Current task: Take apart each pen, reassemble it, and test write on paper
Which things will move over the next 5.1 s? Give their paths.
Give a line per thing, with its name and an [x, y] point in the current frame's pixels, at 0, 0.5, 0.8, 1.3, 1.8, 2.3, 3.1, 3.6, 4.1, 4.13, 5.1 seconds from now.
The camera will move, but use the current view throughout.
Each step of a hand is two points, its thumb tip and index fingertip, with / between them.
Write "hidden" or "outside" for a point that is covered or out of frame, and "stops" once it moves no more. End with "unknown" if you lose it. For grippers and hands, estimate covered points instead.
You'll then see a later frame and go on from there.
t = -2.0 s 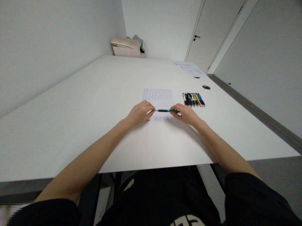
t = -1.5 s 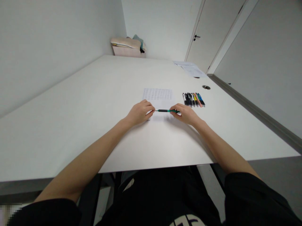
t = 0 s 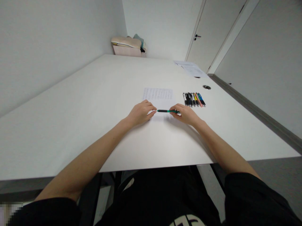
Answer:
small metal pen spring: [148, 120] [148, 120] [148, 120] [148, 120] [150, 114] [152, 111] stops
left hand: [156, 112]/[156, 111] [148, 113]/[149, 112] [146, 119]/[145, 118] [144, 120]/[145, 120] [146, 115]/[147, 115] [148, 111]/[149, 111] [148, 111]/[149, 111] [149, 111]/[150, 112] [151, 112]/[152, 112] stops

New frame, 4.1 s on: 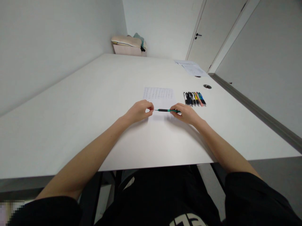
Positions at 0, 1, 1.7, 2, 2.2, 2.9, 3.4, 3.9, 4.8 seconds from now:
silver pen tip cone: hidden hidden hidden hidden hidden [140, 113] [142, 113] [144, 113] [153, 108]
left hand: [152, 111]/[152, 111] [152, 111]/[153, 109] [153, 112]/[154, 111] [153, 112]/[154, 111] [153, 112]/[154, 110] [140, 117]/[141, 116] [140, 118]/[141, 118] [141, 116]/[142, 116] [154, 110]/[152, 108]

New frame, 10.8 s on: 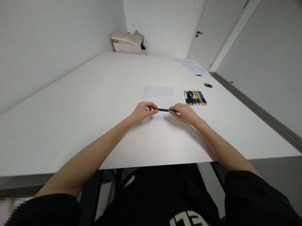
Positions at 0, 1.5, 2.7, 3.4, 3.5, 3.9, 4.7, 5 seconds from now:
green pen with black grip: [169, 110] [169, 110] [177, 100] [179, 101] stops
left hand: [158, 111]/[157, 111] [158, 111]/[157, 111] [167, 107]/[165, 109] [157, 102]/[164, 108] stops
right hand: [170, 112]/[169, 111] [171, 112]/[169, 111] [193, 86]/[178, 95] [197, 92]/[189, 98] [195, 92]/[189, 98] stops

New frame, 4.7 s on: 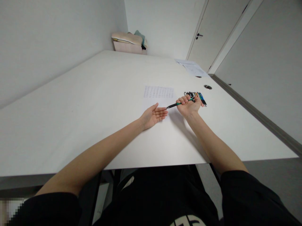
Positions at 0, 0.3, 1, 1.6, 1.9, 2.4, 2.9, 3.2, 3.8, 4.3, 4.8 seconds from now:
left hand: [158, 104]/[165, 109] [158, 104]/[165, 109] [158, 104]/[165, 108] [158, 104]/[165, 108] [158, 104]/[165, 109] [158, 104]/[165, 109] [158, 104]/[165, 109] [158, 104]/[165, 109] [158, 104]/[165, 109] [165, 108]/[165, 110] [164, 108]/[163, 109]
right hand: [195, 95]/[191, 100] [195, 95]/[191, 101] [196, 94]/[191, 100] [194, 95]/[191, 100] [195, 95]/[191, 100] [195, 95]/[191, 101] [197, 94]/[191, 100] [196, 94]/[191, 100] [194, 95]/[191, 100] [193, 90]/[189, 99] [169, 101]/[169, 101]

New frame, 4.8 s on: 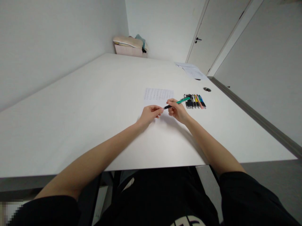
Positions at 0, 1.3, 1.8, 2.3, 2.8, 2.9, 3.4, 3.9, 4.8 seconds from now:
green pen with black grip: [177, 103] [181, 102] [179, 91] [171, 91] stops
left hand: [164, 110]/[163, 111] [159, 118]/[160, 116] [158, 119]/[157, 117] stops
right hand: [168, 103]/[169, 103] [169, 106]/[173, 106] [169, 96]/[171, 96] [165, 96]/[165, 97] stops

